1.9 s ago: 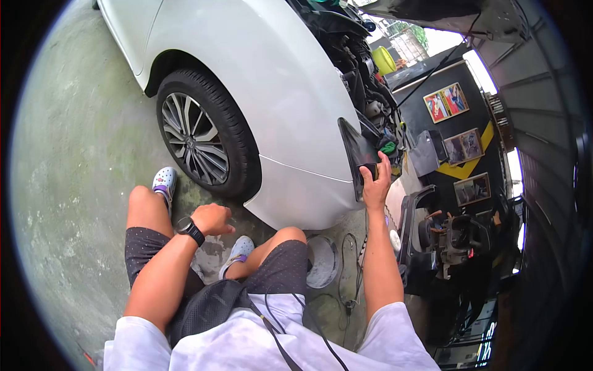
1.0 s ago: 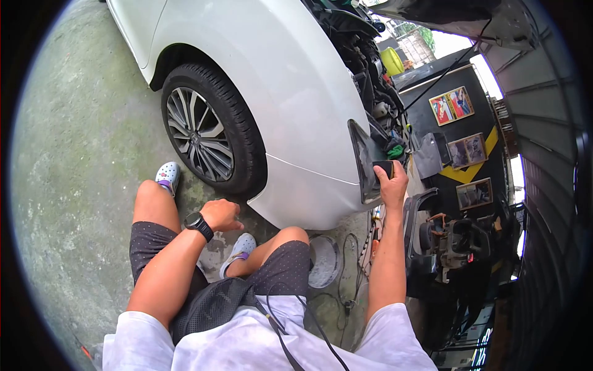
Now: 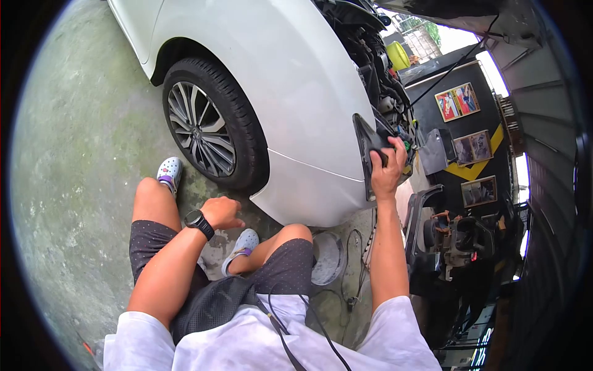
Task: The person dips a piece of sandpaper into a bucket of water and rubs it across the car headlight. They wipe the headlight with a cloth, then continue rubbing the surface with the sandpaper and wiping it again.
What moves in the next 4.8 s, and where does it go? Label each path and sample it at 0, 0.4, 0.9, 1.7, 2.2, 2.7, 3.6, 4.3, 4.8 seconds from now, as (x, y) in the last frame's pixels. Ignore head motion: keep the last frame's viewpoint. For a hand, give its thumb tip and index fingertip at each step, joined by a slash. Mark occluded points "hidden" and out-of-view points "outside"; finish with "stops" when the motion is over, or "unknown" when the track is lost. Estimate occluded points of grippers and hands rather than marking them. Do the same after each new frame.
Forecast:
black sandpaper-wrapped sanding block: (380, 158) (378, 163) (379, 173) (375, 176) (376, 175) (379, 168) (376, 159) (376, 144) (377, 148)
right hand: (371, 150)/(382, 150) (368, 156)/(382, 157) (369, 164)/(384, 167) (366, 166)/(380, 171) (366, 164)/(381, 169) (368, 158)/(383, 162) (365, 150)/(382, 154) (364, 139)/(381, 141) (365, 141)/(382, 141)

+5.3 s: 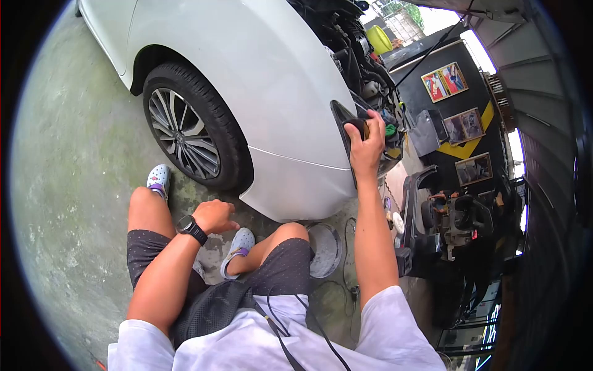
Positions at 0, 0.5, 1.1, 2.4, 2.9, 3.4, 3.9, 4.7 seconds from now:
black sandpaper-wrapped sanding block: (358, 129) (359, 130) (368, 153) (370, 156) (372, 162) (371, 164) (371, 162) (364, 149)
left hand: (236, 226)/(231, 210) (236, 224)/(228, 212) (235, 223)/(229, 207) (247, 231)/(239, 218) (245, 227)/(239, 212) (242, 224)/(235, 208) stops
right hand: (346, 124)/(362, 126) (349, 127)/(367, 129) (355, 145)/(371, 146) (360, 150)/(374, 144) (359, 158)/(374, 153) (356, 156)/(373, 153) (357, 159)/(374, 156) (351, 144)/(369, 141)

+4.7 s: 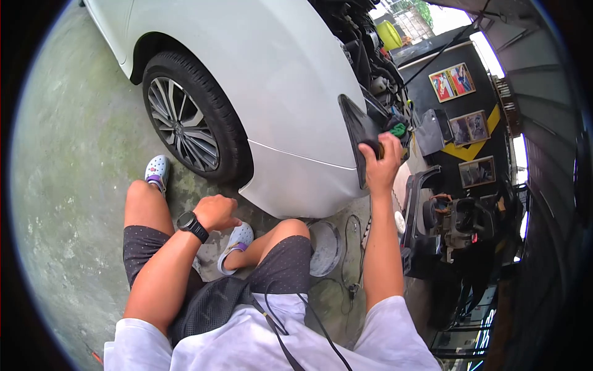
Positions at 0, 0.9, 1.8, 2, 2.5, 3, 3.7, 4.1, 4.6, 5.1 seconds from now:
black sandpaper-wrapped sanding block: (372, 148) (370, 141) (370, 144) (371, 155) (368, 144) (367, 135) (371, 155) stops
right hand: (359, 142)/(378, 139) (356, 134)/(377, 130) (357, 138)/(377, 136) (357, 146)/(375, 147) (355, 135)/(374, 137) (354, 127)/(374, 127) (356, 144)/(376, 143) (357, 148)/(375, 149) (360, 151)/(376, 154) (360, 151)/(378, 153)

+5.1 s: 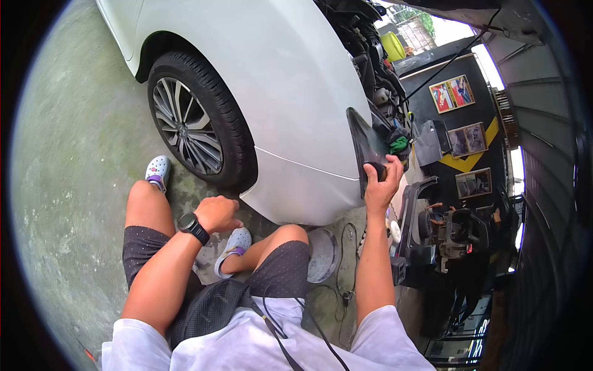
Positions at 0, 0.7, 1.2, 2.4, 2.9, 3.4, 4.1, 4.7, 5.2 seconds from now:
black sandpaper-wrapped sanding block: (375, 171) (374, 154) (310, 260) (288, 259) (287, 203) (342, 133) (381, 105) (377, 142) (385, 167)
left hand: (239, 226)/(234, 207) (243, 228)/(238, 210) (301, 262)/(299, 252) (294, 263)/(292, 254) (292, 209)/(297, 203) (346, 131)/(354, 128) (387, 106)/(393, 106) (371, 153)/(376, 151) (376, 175)/(380, 173)
right hand: (363, 162)/(380, 165) (363, 147)/(381, 149) (318, 252)/(315, 253) (295, 265)/(292, 263) outside/(410, 362) (419, 304)/(423, 292) (302, 275)/(304, 271) (304, 274)/(306, 271) (304, 271)/(306, 267)

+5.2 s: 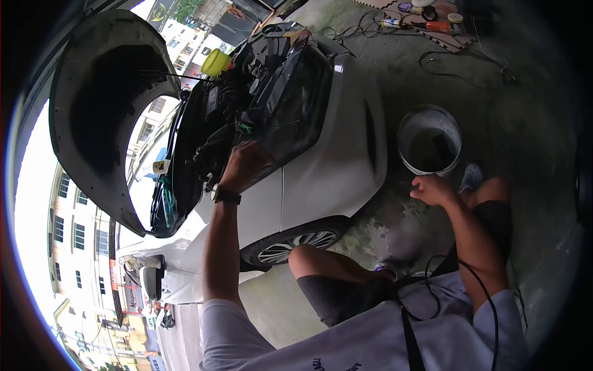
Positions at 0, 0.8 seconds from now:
black sandpaper-wrapped sanding block: (257, 158) (240, 174)
left hand: (268, 162)/(265, 159) (253, 175)/(247, 169)

